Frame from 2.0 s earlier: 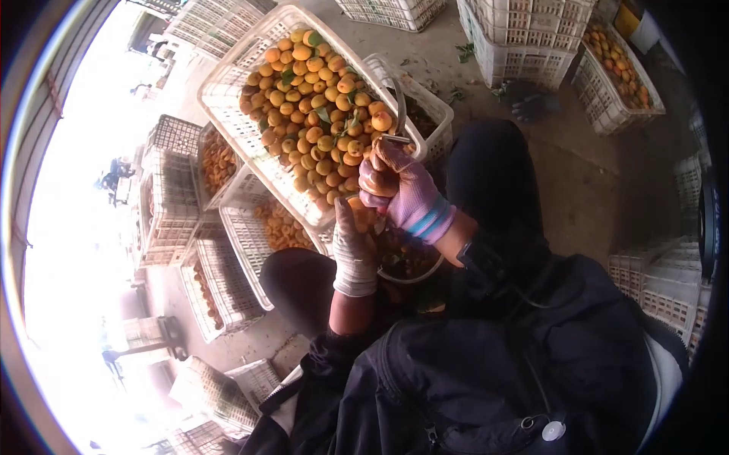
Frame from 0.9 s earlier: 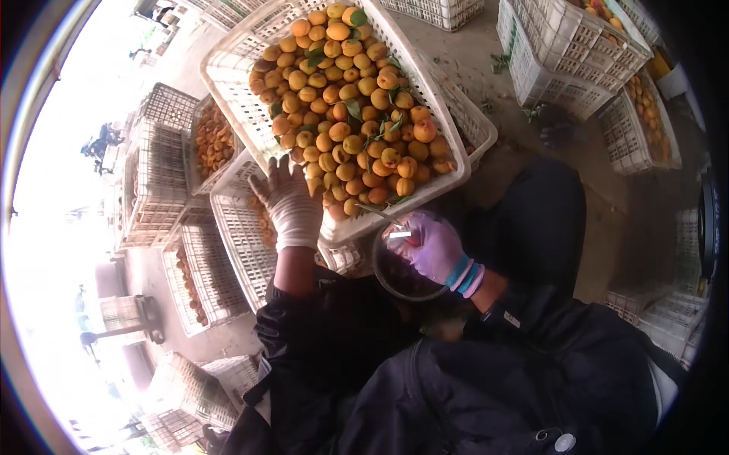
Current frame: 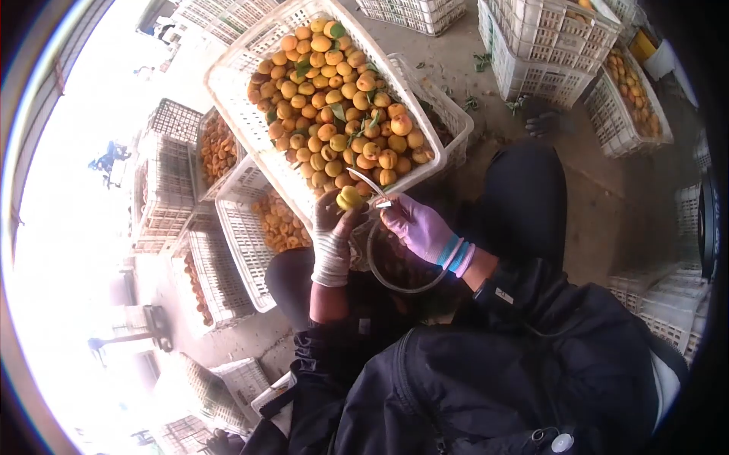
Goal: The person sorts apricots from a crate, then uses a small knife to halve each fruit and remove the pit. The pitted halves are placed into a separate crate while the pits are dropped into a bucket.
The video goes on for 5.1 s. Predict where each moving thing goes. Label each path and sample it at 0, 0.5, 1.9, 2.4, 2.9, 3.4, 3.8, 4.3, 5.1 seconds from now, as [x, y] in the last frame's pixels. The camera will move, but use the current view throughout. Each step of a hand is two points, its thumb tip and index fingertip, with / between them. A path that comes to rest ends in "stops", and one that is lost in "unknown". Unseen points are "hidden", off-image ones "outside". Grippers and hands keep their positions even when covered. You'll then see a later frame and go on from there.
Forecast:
small curved knife with red handle: [382, 201] [382, 221] [387, 228] [384, 226] [379, 234] [380, 234] [379, 238] [379, 234] [373, 244]
yellow-green apricot: [349, 198] [364, 221] [366, 226] [363, 222] [354, 227] [360, 226] [356, 230] [357, 226] [339, 230]
left hand: [355, 202]/[341, 185] [366, 225]/[357, 203] [368, 228]/[364, 209] [370, 224]/[360, 200] [336, 222]/[359, 205] [358, 221]/[351, 204] [340, 220]/[361, 209] [352, 218]/[358, 209] [317, 228]/[339, 210]
right hand: [386, 210]/[381, 207] [391, 228]/[395, 219] [390, 239]/[398, 232] [387, 233]/[394, 227] [386, 242]/[390, 233] [383, 240]/[389, 233] [388, 247]/[390, 237] [390, 245]/[391, 235] [380, 255]/[389, 244]

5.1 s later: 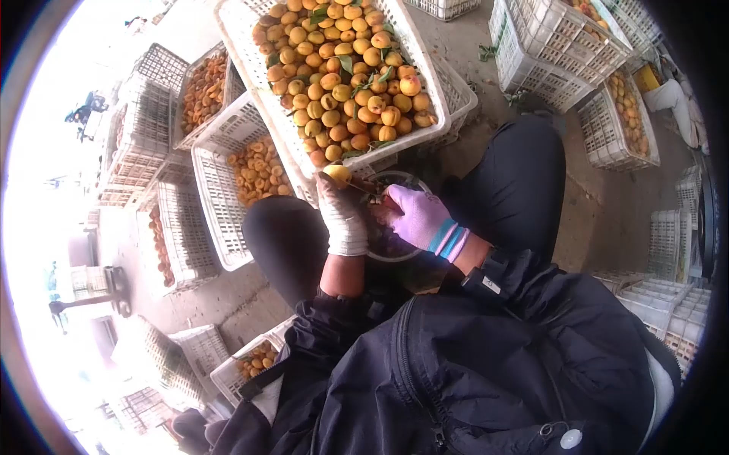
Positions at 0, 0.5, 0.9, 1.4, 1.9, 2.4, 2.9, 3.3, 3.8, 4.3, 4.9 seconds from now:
small curved knife with red handle: [374, 193] [388, 158] [390, 150] [383, 176] [397, 150] [381, 165] [384, 164] [391, 166] [411, 148] [337, 105] [389, 165]
yellow-green apricot: [336, 176] [370, 179] [378, 171] [376, 179] [375, 186] [356, 185] [371, 180] [373, 189] [374, 199] [341, 190] [363, 184]
left hand: [313, 169]/[337, 156] [356, 168]/[367, 151] [385, 170]/[375, 149] [372, 167]/[390, 159] [343, 163]/[380, 160] [365, 170]/[371, 168] [370, 169]/[383, 164] [376, 166]/[399, 170] [390, 191]/[382, 183] [319, 172]/[355, 174] [347, 164]/[375, 160]
right hand: [381, 205]/[390, 196] [385, 165]/[384, 168] [383, 155]/[384, 162] [380, 169]/[390, 170] [398, 149]/[385, 163] [377, 174]/[375, 176] [377, 183]/[376, 170] [383, 181]/[384, 175] [393, 156]/[393, 156] [320, 122]/[323, 122] [381, 180]/[385, 174]

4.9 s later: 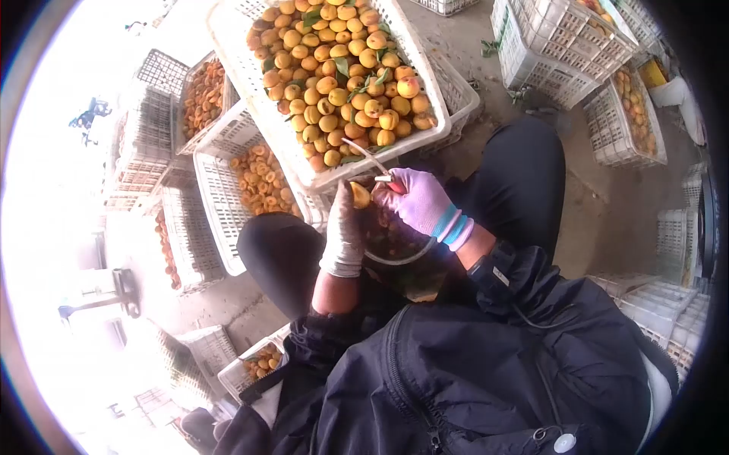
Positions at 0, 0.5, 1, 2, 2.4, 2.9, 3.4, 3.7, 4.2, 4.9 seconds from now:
small curved knife with red handle: [384, 175] [385, 171] [643, 125] [559, 80] [540, 89] [514, 89] [468, 98] [445, 118] [432, 143] [407, 135]
left hand: [341, 175]/[371, 169] [199, 185]/[195, 181] outside [466, 400]/[497, 375] [622, 311]/[654, 229] [649, 338]/[671, 296] [652, 313]/[659, 298] [632, 178]/[633, 172] [411, 131]/[424, 131] [374, 139]/[365, 118]
right hand: [376, 191]/[381, 183] [384, 181]/[384, 169] [654, 144]/[626, 129] [559, 73]/[526, 58] [537, 83]/[504, 71] [506, 82]/[475, 78] [457, 92]/[432, 92] [432, 118]/[414, 123] [418, 143]/[415, 150] [412, 133]/[393, 135]

